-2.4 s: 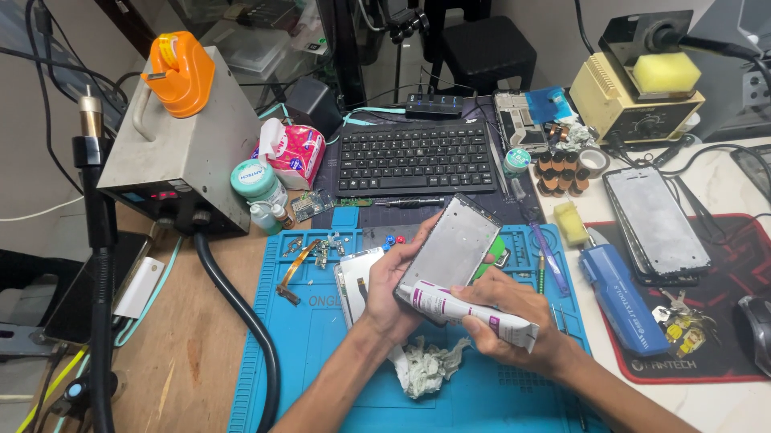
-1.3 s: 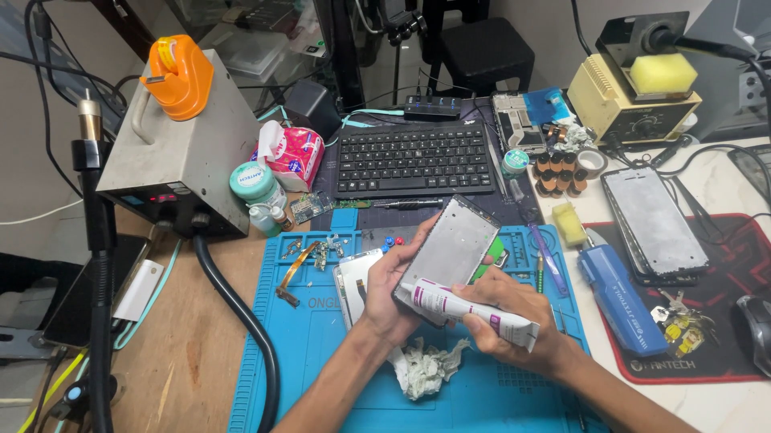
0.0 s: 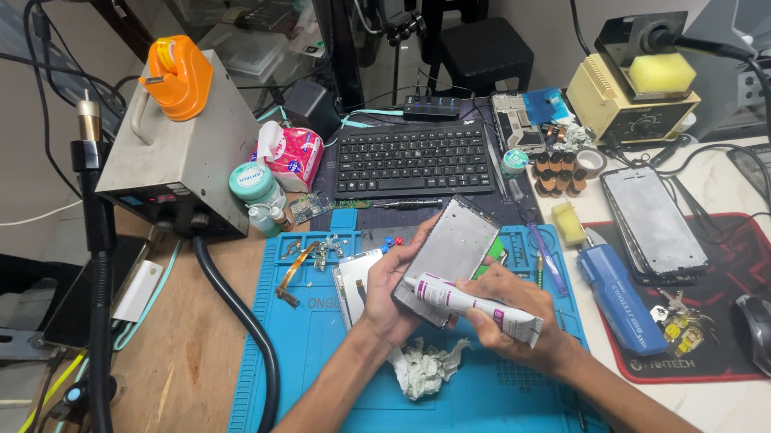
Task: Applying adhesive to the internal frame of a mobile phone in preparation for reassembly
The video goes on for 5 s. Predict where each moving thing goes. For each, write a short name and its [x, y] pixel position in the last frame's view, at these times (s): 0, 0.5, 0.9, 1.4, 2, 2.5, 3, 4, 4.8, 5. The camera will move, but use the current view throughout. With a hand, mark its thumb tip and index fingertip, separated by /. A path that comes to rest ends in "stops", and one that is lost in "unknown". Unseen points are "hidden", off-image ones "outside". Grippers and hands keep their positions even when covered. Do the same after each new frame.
silver phone frame: [446, 260] [443, 258] [422, 244] [418, 229] [437, 231] [439, 238] stops
white and purple glue tube: [475, 308] [488, 297] [535, 231] [539, 216] [498, 232] [483, 266] [482, 260] [481, 264] stops
left hand: [418, 241]/[448, 213] [417, 243]/[447, 212] [399, 226]/[433, 201] [400, 201]/[437, 191] [418, 207]/[452, 204] [421, 205]/[464, 206] [424, 215]/[442, 198] stops
right hand: [470, 312]/[468, 290] [480, 301]/[477, 275] [538, 233]/[526, 213] [547, 220]/[533, 193] [495, 237]/[497, 213] [479, 279]/[484, 247] [478, 270]/[480, 243] [477, 276]/[479, 247] stops

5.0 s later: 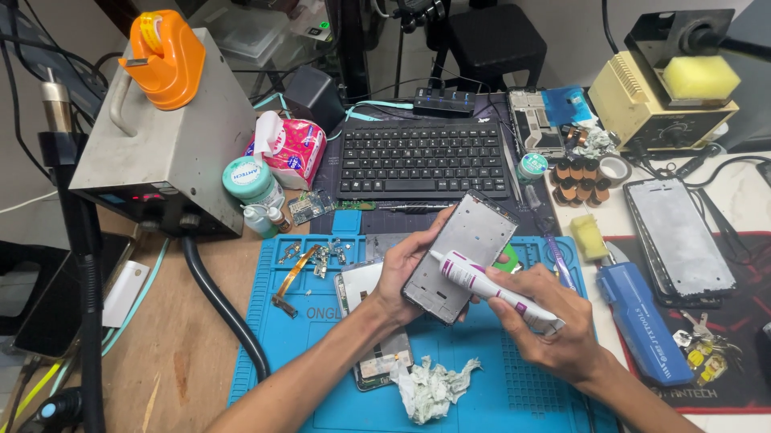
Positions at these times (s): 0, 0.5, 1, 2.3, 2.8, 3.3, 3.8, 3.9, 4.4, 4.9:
white and purple glue tube: [498, 291] [500, 289] [494, 299] [492, 302] [495, 298] [492, 303] stops
right hand: [495, 304]/[497, 273] [496, 304]/[499, 272] [489, 310]/[492, 279] [489, 313]/[490, 281] [490, 312]/[491, 280] [489, 314]/[491, 283] [486, 318]/[487, 287] stops

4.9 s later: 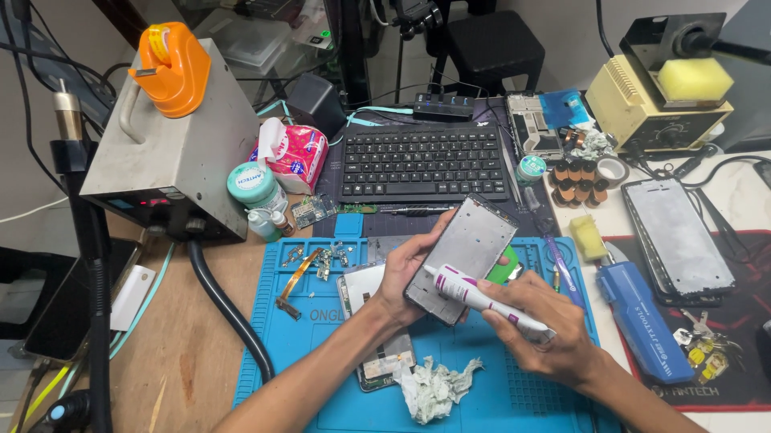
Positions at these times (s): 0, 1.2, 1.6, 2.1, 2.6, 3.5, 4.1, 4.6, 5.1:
white and purple glue tube: [490, 304] [484, 311] [484, 311] [528, 269] [526, 266] stops
right hand: [486, 318]/[486, 287] [481, 324]/[479, 292] [481, 324]/[480, 291] [521, 282]/[529, 252] [522, 278]/[527, 248] stops

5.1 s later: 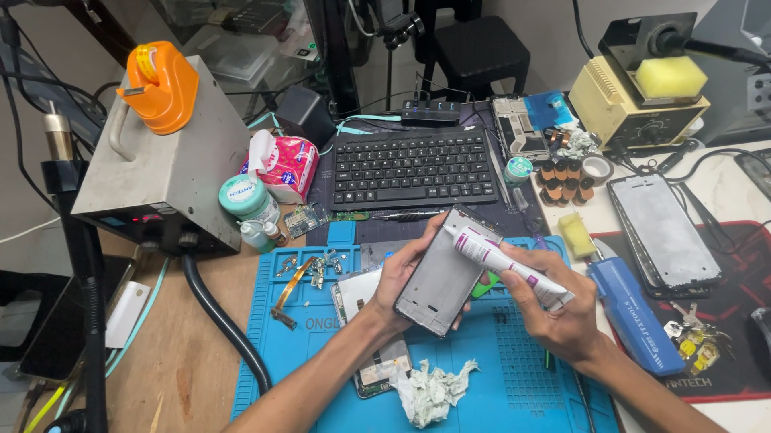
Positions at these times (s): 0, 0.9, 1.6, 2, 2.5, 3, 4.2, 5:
white and purple glue tube: [510, 268] [506, 274] [505, 276] [505, 276] [503, 282] [506, 278] [504, 282] [499, 288]
right hand: [509, 279]/[510, 251] [504, 284]/[506, 258] [502, 287]/[504, 259] [502, 287]/[504, 259] [499, 292]/[501, 264] [501, 290]/[504, 261] [499, 295]/[501, 265] [496, 300]/[497, 269]

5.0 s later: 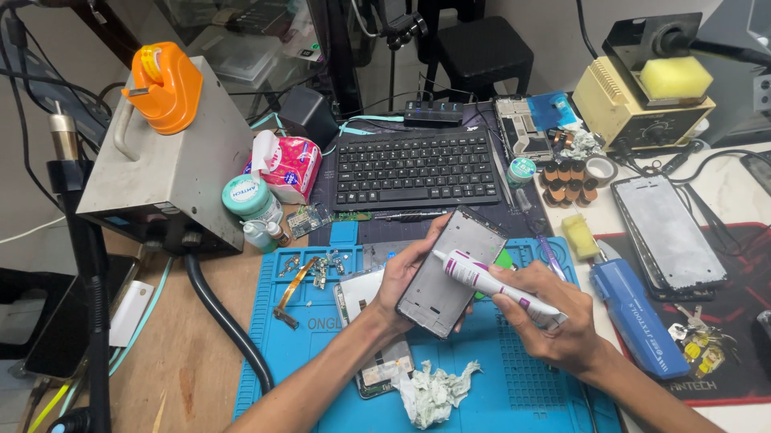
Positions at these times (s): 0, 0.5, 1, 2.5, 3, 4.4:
silver phone frame: [451, 273] [452, 272] [451, 272] [449, 259] [446, 257] [467, 302]
white and purple glue tube: [501, 289] [501, 288] [502, 288] [554, 258] [569, 265] [538, 280]
left hand: [438, 236]/[461, 219] [438, 234]/[461, 217] [439, 236]/[462, 218] [430, 221]/[473, 220] [416, 221]/[463, 216] [435, 241]/[507, 254]
right hand: [498, 301]/[500, 269] [497, 302]/[498, 274] [498, 302]/[500, 273] [557, 272]/[567, 245] [576, 286]/[583, 248] [534, 294]/[535, 264]

